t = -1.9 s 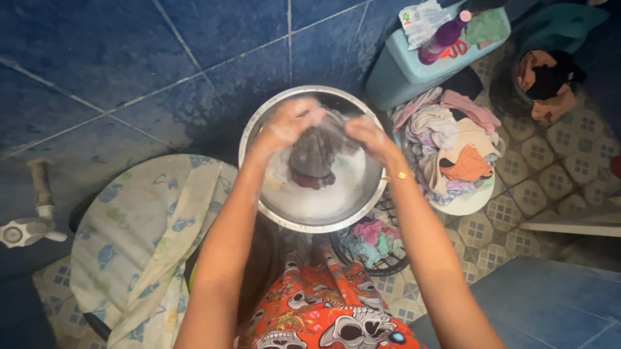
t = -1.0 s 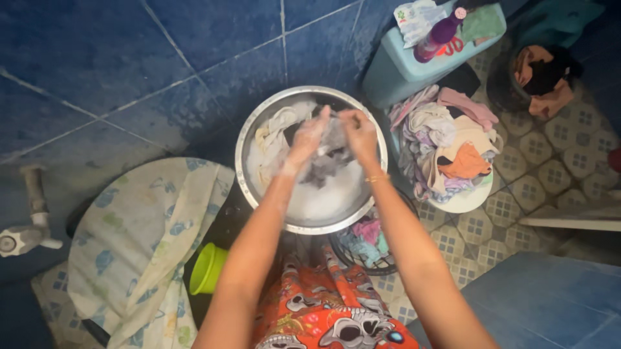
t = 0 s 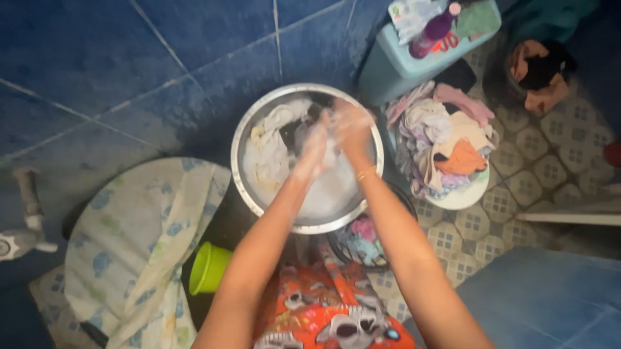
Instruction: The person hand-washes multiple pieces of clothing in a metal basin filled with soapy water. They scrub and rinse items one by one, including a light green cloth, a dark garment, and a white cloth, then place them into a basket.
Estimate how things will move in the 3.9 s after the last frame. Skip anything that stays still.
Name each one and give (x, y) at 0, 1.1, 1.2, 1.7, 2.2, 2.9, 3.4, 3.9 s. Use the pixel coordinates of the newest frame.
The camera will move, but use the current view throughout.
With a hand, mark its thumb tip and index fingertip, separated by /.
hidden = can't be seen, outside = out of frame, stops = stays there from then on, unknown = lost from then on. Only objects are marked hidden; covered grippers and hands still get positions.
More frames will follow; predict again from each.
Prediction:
gray-maroon garment: (330, 136) (342, 147) (360, 122) (318, 112) (323, 110) (358, 123) hidden hidden
left hand: (325, 122)/(341, 123) (363, 96)/(365, 105) (355, 89)/(359, 97) (294, 97)/(300, 85) (322, 93)/(308, 95) (324, 94)/(327, 93) (295, 133)/(296, 139) (308, 162)/(307, 154)
right hand: (336, 109)/(340, 123) (345, 127)/(344, 119) (339, 143)/(343, 131) (332, 129)/(340, 98) (335, 97)/(331, 93) (353, 107)/(351, 108) (335, 156)/(339, 149) (335, 155)/(338, 141)

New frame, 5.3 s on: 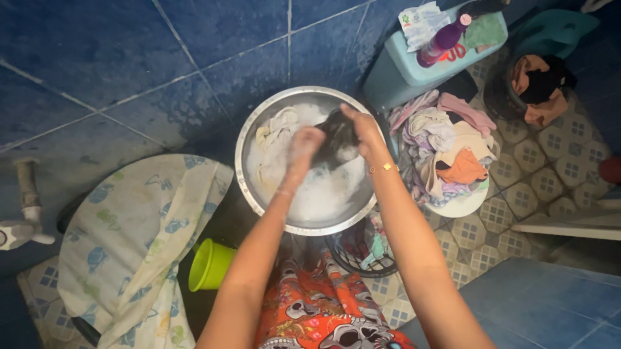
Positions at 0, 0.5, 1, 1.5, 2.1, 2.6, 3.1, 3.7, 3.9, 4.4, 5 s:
dark olive-black garment: (335, 136) (343, 140) (334, 123) (344, 140) (331, 124) (323, 140) (293, 158) (296, 160) (298, 169) (318, 159) (331, 130)
left hand: (321, 141)/(315, 134) (349, 138)/(334, 111) (308, 101)/(317, 96) (328, 131)/(329, 130) (322, 93)/(321, 98) (323, 139)/(325, 133) (295, 158)/(298, 145) (303, 171)/(304, 145) (309, 175)/(309, 159) (328, 137)/(329, 135) (323, 128)/(331, 126)
right hand: (346, 107)/(343, 113) (340, 125)/(342, 109) (344, 107)/(342, 104) (371, 82)/(365, 91) (361, 125)/(367, 113) (306, 126)/(316, 114) (356, 140)/(354, 137) (353, 145)/(347, 146) (327, 155)/(321, 162) (328, 159)/(322, 149) (329, 127)/(342, 117)

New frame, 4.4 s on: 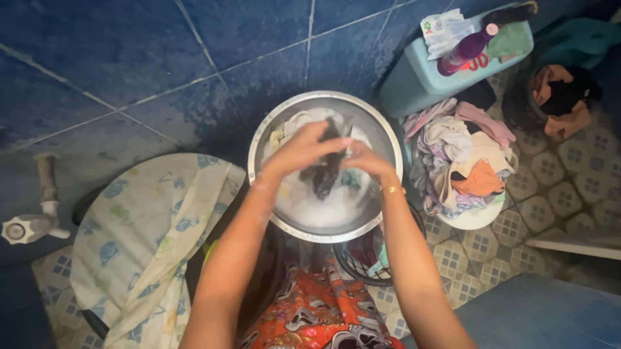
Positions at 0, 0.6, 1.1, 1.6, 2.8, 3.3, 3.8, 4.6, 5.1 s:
dark olive-black garment: (326, 163) (340, 132) (334, 145) (353, 141) (344, 112) (355, 139) (340, 135) (339, 142) (367, 137)
left hand: (337, 140)/(338, 137) (333, 130)/(342, 127) (340, 138)/(347, 132) (344, 162)/(342, 153) (333, 98)/(339, 87) (344, 129)/(346, 121) (359, 107)/(355, 95) (342, 125)/(339, 127) (331, 152)/(325, 124)
right hand: (336, 161)/(331, 151) (340, 128)/(353, 119) (334, 138)/(341, 135) (379, 118)/(375, 114) (352, 146)/(356, 133) (368, 123)/(375, 115) (339, 160)/(340, 149) (348, 131)/(352, 135) (409, 103)/(404, 103)

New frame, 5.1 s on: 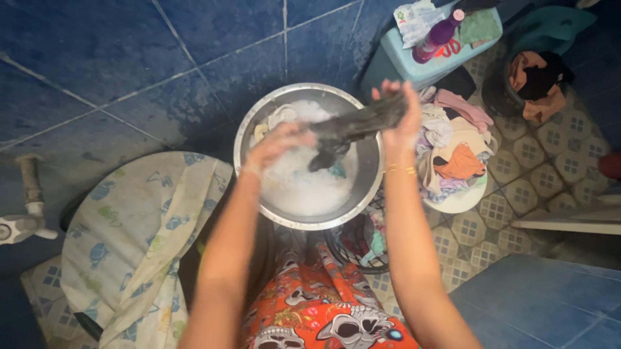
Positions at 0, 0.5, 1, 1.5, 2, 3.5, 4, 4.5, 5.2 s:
dark olive-black garment: (349, 128) (335, 141) (308, 114) (331, 135) (323, 134) hidden hidden hidden hidden
teal garment with dark trim: (336, 170) (336, 170) (336, 170) (336, 170) (336, 170) (311, 146) (324, 134) (306, 113) (316, 133)
left hand: (315, 146)/(307, 119) (333, 110)/(333, 112) (261, 97)/(268, 99) (343, 147)/(326, 110) (316, 110)/(323, 114) (309, 166)/(303, 150) (311, 123)/(310, 107) (280, 86)/(293, 81) (307, 118)/(313, 115)
right hand: (387, 92)/(382, 92) (342, 101)/(350, 97) (330, 126)/(328, 105) (348, 118)/(335, 107) (332, 116)/(318, 116) (321, 150)/(321, 146) (337, 116)/(344, 106) (330, 132)/(327, 126) (313, 121)/(320, 130)

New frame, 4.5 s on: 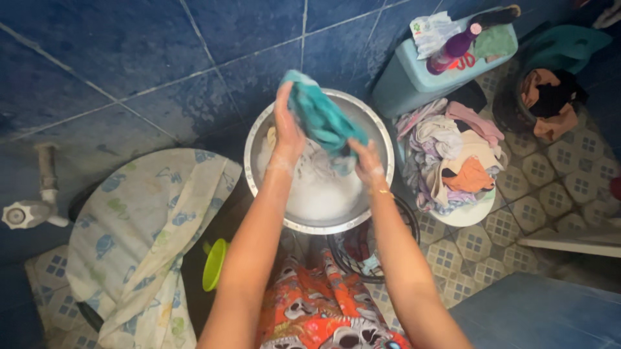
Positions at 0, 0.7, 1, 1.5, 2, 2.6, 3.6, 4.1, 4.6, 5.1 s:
teal garment with dark trim: (323, 118) (329, 138) (345, 149) (335, 166) (333, 138) (335, 145) (336, 145) (343, 154) (341, 159) (339, 152)
left hand: (298, 89)/(311, 85) (319, 122)/(326, 120) (344, 119)/(345, 120) (332, 117)/(345, 124) (309, 104)/(324, 105) (333, 112)/(343, 117) (299, 115)/(296, 112) (327, 148)/(328, 144) (361, 137)/(356, 134) (323, 123)/(334, 129)
right hand: (343, 138)/(340, 132) (327, 126)/(333, 135) (355, 117)/(351, 115) (333, 109)/(335, 119) (350, 131)/(347, 130) (354, 119)/(351, 123) (353, 135)/(357, 134) (351, 142)/(346, 130) (355, 148)/(355, 124) (322, 141)/(329, 132)

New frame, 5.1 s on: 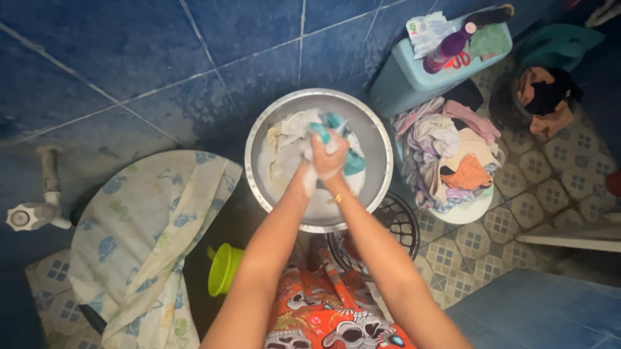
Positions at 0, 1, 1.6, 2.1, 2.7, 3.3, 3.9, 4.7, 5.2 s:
teal garment with dark trim: (336, 143) (340, 141) (336, 146) (348, 136) (321, 135) (334, 141) (335, 134) (343, 121) (350, 148)
left hand: (319, 116)/(330, 123) (319, 118)/(334, 115) (328, 121)/(340, 122) (340, 108)/(341, 115) (308, 105)/(323, 106) (327, 106)/(336, 114) (333, 112)/(340, 112) (344, 100)/(347, 99) (340, 111)/(349, 116)
right hand: (319, 134)/(326, 125) (332, 117)/(337, 126) (322, 132)/(330, 130) (364, 106)/(369, 102) (329, 121)/(331, 120) (330, 123)/(336, 122) (326, 117)/(328, 117) (353, 138)/(354, 125) (342, 110)/(346, 119)

